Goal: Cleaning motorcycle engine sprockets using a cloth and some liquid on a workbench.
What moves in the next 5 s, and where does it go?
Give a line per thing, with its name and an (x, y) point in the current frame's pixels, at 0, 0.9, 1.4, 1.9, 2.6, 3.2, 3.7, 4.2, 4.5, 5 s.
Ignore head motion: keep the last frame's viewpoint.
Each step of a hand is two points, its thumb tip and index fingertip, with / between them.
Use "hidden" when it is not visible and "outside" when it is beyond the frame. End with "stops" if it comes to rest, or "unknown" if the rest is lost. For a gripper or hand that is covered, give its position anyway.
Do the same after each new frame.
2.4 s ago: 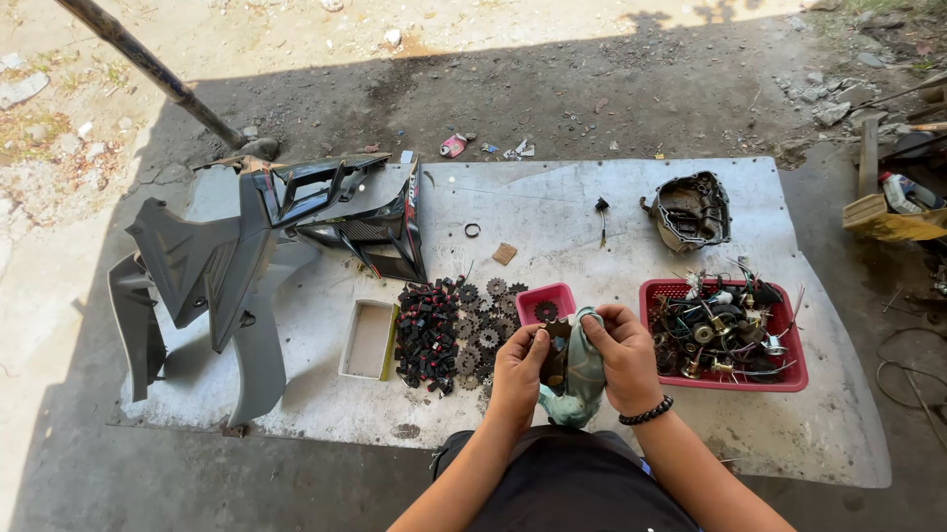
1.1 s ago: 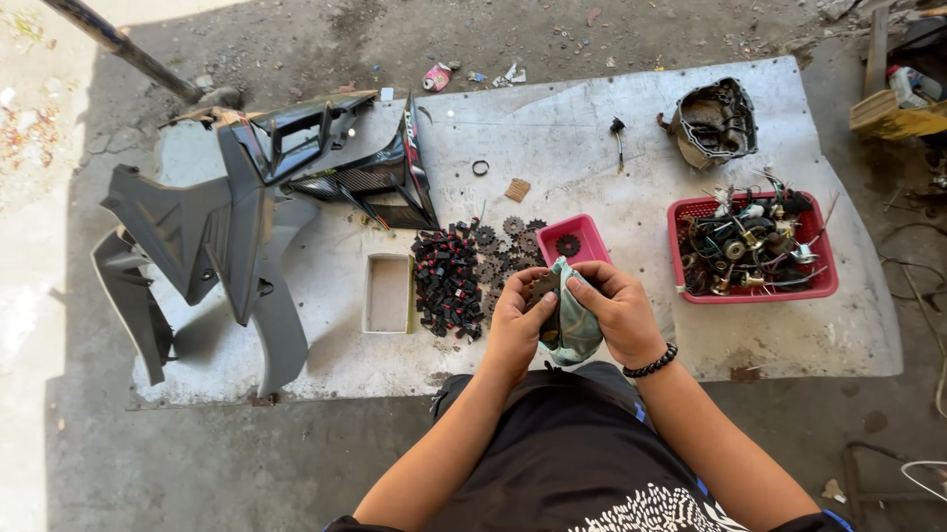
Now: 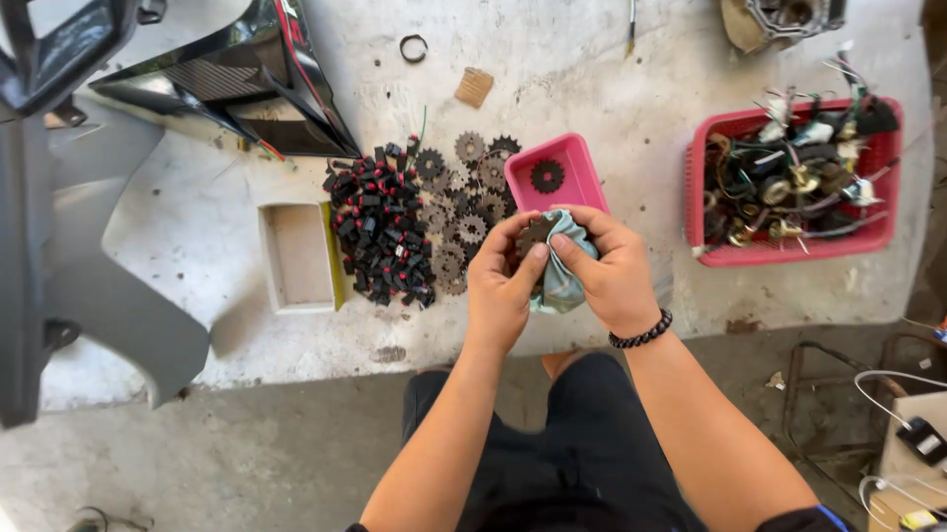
light blue cloth: (562, 269) (553, 231) (543, 219) (549, 226) (544, 220) (532, 209) (526, 208) (515, 202) (531, 195) (512, 202)
brown metal sprocket: (539, 239) (530, 196) (521, 202) (528, 199) (525, 193) (508, 197) (497, 198) (496, 187) (507, 185) (486, 188)
left hand: (550, 245)/(540, 215) (531, 200)/(528, 179) (527, 208)/(524, 193) (531, 199)/(530, 180) (526, 199)/(523, 178) (518, 198)/(514, 183) (512, 205)/(495, 182) (505, 195)/(498, 186) (505, 194)/(498, 182) (497, 190)/(494, 179)
right hand: (553, 239)/(557, 212) (549, 193)/(551, 179) (549, 171)/(543, 203) (570, 166)/(554, 197) (573, 167)/(553, 189) (524, 181)/(535, 186) (515, 191)/(519, 177) (518, 175)/(520, 174) (562, 156)/(552, 162) (499, 187)/(508, 178)

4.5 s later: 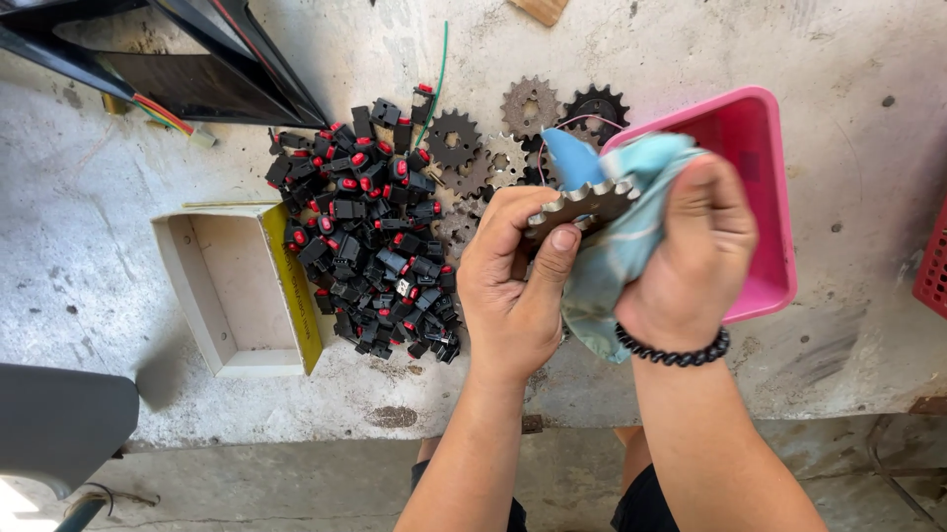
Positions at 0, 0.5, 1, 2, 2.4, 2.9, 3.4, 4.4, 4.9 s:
light blue cloth: (621, 236) (588, 255) (597, 276) (623, 274) (579, 262) (570, 236) (625, 274) hidden hidden
brown metal sprocket: (580, 213) (542, 223) (561, 232) (713, 167) stops
shiny metal sprocket: (509, 157) (509, 157) (509, 157) (509, 157) (519, 189) (534, 240) (554, 309) outside outside
left hand: (575, 232)/(564, 206) (563, 231)/(560, 209) (582, 242)/(567, 209) (545, 187)/(515, 160) (542, 186)/(519, 139) (533, 167)/(529, 143) (510, 315)/(526, 280) outside outside
right hand: (698, 174)/(670, 175) (567, 222)/(585, 207) (596, 237)/(603, 205) (687, 193)/(681, 197) (594, 190)/(588, 183) (575, 161)/(569, 140) (633, 197)/(649, 182) unknown

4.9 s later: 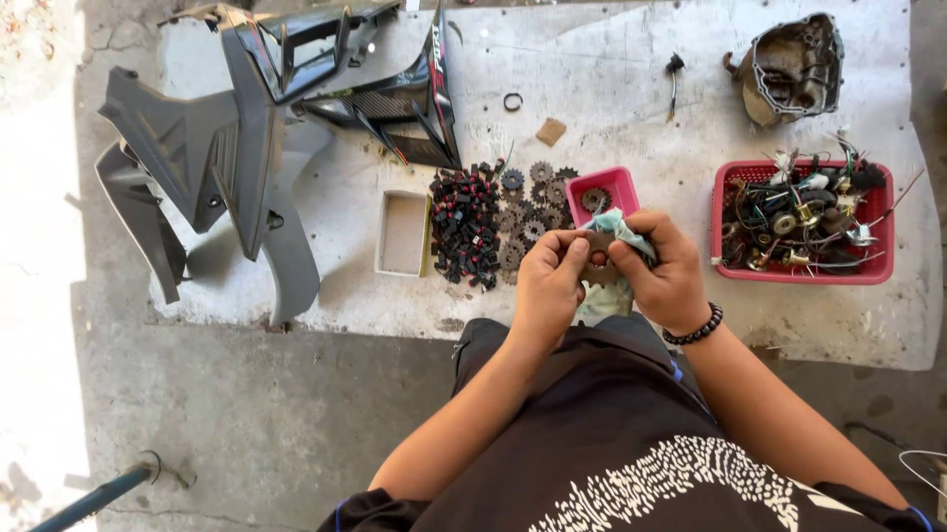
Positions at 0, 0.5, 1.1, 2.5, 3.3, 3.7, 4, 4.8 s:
light blue cloth: (613, 259) (623, 271) (630, 258) (616, 220) (584, 253) (568, 242) (587, 230) (629, 258)
shiny metal sprocket: (596, 256) (612, 255) (612, 234) (597, 227) (567, 229) (550, 236) (555, 231) (602, 233)
left hand: (579, 243)/(590, 237) (605, 234)/(608, 235) (597, 219)/(605, 220) (577, 212)/(581, 213) (554, 217)/(556, 218) (543, 227)/(546, 224) (537, 225)/(538, 216) (603, 240)/(592, 225)
right hand: (611, 242)/(620, 236) (616, 236)/(632, 225) (630, 226)/(639, 207) (637, 205)/(605, 198) (584, 225)/(594, 207) (572, 212)/(578, 226) (611, 198)/(606, 208) (627, 217)/(624, 224)

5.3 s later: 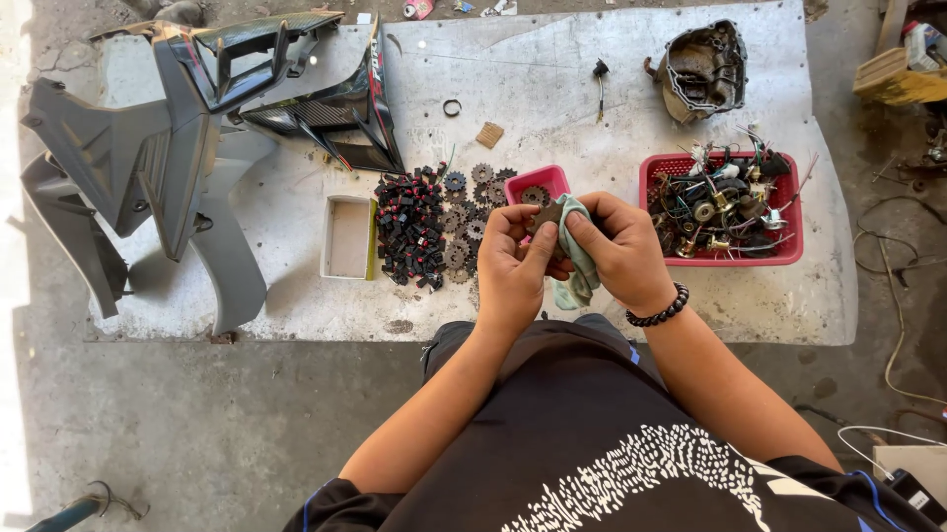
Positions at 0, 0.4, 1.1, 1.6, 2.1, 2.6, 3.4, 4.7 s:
light blue cloth: (577, 254) (563, 259) (517, 260) (504, 261) (497, 265) (561, 247) (572, 255) (503, 238)
shiny metal sprocket: (550, 228) (538, 229) (500, 237) (486, 237) (484, 230) (541, 231) (556, 225) (483, 226)
left hand: (545, 227)/(538, 211) (536, 231)/(533, 208) (499, 241)/(497, 220) (490, 243)/(483, 224) (482, 230)/(481, 214) (531, 228)/(520, 213) (556, 229)/(543, 214) (483, 224)/(477, 207)
right hand: (572, 213)/(564, 219) (562, 214)/(552, 221) (541, 198)/(522, 226) (510, 218)/(505, 222) (501, 220)/(499, 221) (586, 200)/(577, 209) (585, 225)/(576, 207) (520, 211)/(517, 200)

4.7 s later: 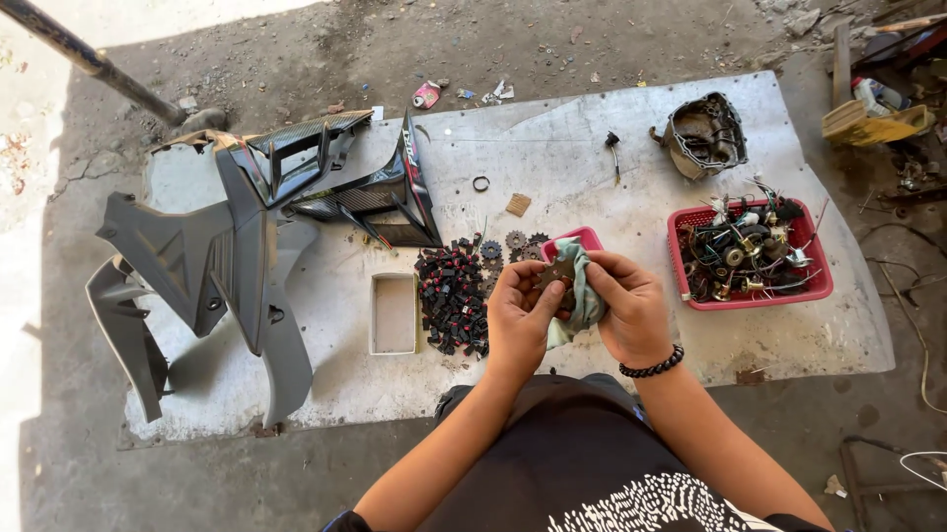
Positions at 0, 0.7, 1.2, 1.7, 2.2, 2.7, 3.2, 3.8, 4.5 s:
light blue cloth: (577, 293) (612, 299) (641, 305) (630, 302) (601, 319) (591, 311) (599, 317) (623, 317) (608, 301)
shiny metal sprocket: (556, 284) (589, 276) (612, 275) (595, 279) (579, 282) (573, 288) (577, 288) (597, 290) (593, 288)
left hand: (558, 282)/(546, 267) (587, 276)/(574, 261) (611, 280)/(597, 261) (600, 286)/(589, 267) (578, 288)/(567, 269) (572, 293)/(561, 275) (578, 290)/(567, 272) (601, 293)/(589, 275) (590, 291)/(582, 273)
right hand: (591, 266)/(586, 257) (624, 249)/(607, 261) (646, 238)/(643, 279) (616, 260)/(614, 277) (602, 260)/(598, 275) (590, 265)/(589, 278) (591, 273)/(585, 271) (617, 277)/(609, 276) (628, 260)/(619, 274)

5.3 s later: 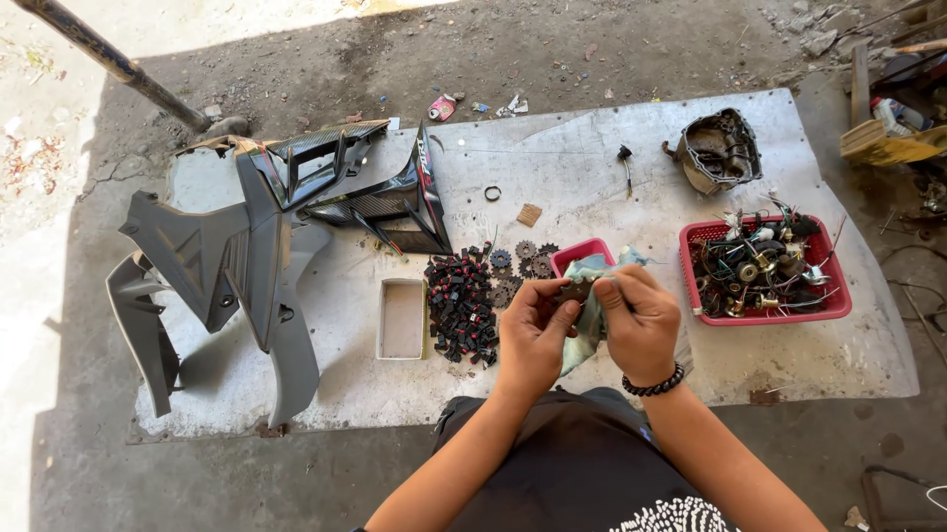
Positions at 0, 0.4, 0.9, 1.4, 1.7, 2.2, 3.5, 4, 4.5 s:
light blue cloth: (587, 310) (627, 312) (664, 287) (709, 267) (663, 283) (644, 270) (652, 275) (676, 268) (649, 269)
shiny metal sprocket: (574, 294) (607, 283) (638, 266) (657, 261) (637, 264) (617, 268) (632, 267) (645, 271) (605, 272)
left hand: (576, 301)/(568, 283) (607, 289)/(599, 274) (636, 273)/(625, 258) (649, 265)/(635, 249) (642, 273)/(627, 253) (616, 279)/(597, 255) (633, 276)/(612, 255) (641, 283)/(622, 261) (599, 282)/(583, 259)
right hand: (596, 276)/(588, 289) (621, 274)/(616, 287) (669, 245)/(655, 267) (755, 200)/(736, 226) (647, 260)/(655, 259) (697, 243)/(621, 237) (653, 269)/(649, 240) (706, 218)/(717, 221) (673, 260)/(678, 256)

